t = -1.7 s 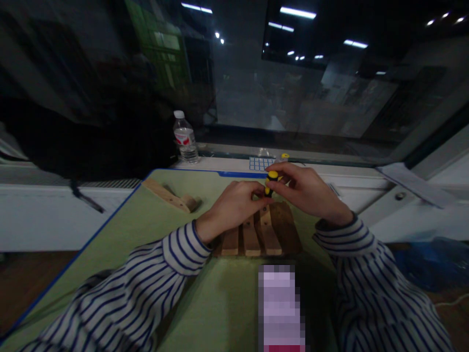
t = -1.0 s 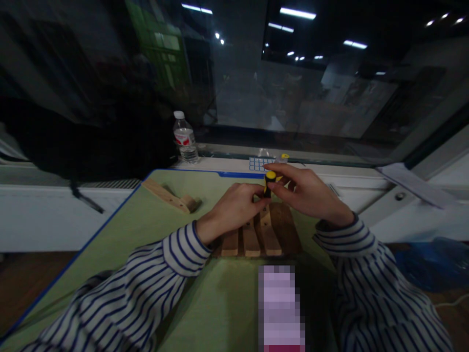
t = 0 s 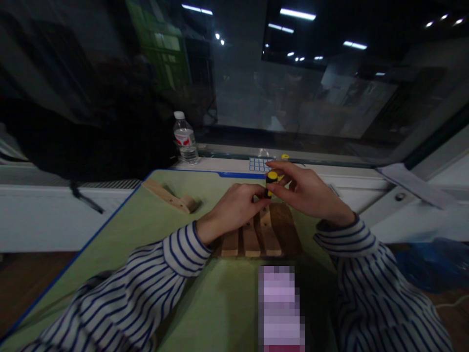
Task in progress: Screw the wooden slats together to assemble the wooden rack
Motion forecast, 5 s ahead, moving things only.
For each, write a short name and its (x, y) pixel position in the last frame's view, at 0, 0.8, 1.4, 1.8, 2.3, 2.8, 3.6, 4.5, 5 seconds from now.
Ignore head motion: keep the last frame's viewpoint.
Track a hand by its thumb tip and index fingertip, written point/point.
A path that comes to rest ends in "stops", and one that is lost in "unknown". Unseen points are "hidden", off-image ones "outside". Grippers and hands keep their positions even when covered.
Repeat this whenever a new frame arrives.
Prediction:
right hand: (270, 187)/(265, 166) (268, 187)/(267, 177) (271, 188)/(263, 169) (272, 187)/(265, 175) (269, 188)/(265, 174) (273, 189)/(262, 173) (271, 189)/(263, 170) (270, 187)/(266, 176) (271, 188)/(265, 168)

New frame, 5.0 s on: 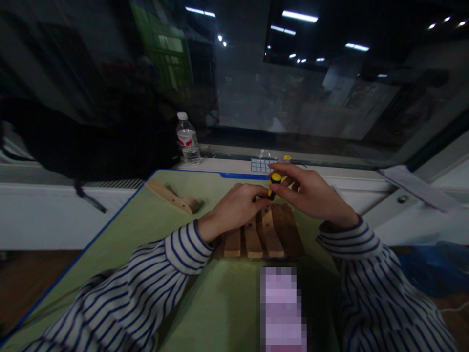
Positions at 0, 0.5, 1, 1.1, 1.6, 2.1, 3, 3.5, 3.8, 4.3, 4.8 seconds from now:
right hand: (273, 189)/(267, 169) (274, 186)/(267, 176) (272, 187)/(269, 179) (272, 187)/(269, 178) (275, 187)/(266, 175) (273, 186)/(268, 177) (274, 188)/(265, 173) (273, 187)/(267, 177) (273, 188)/(267, 177) (274, 189)/(266, 169) (275, 187)/(267, 176)

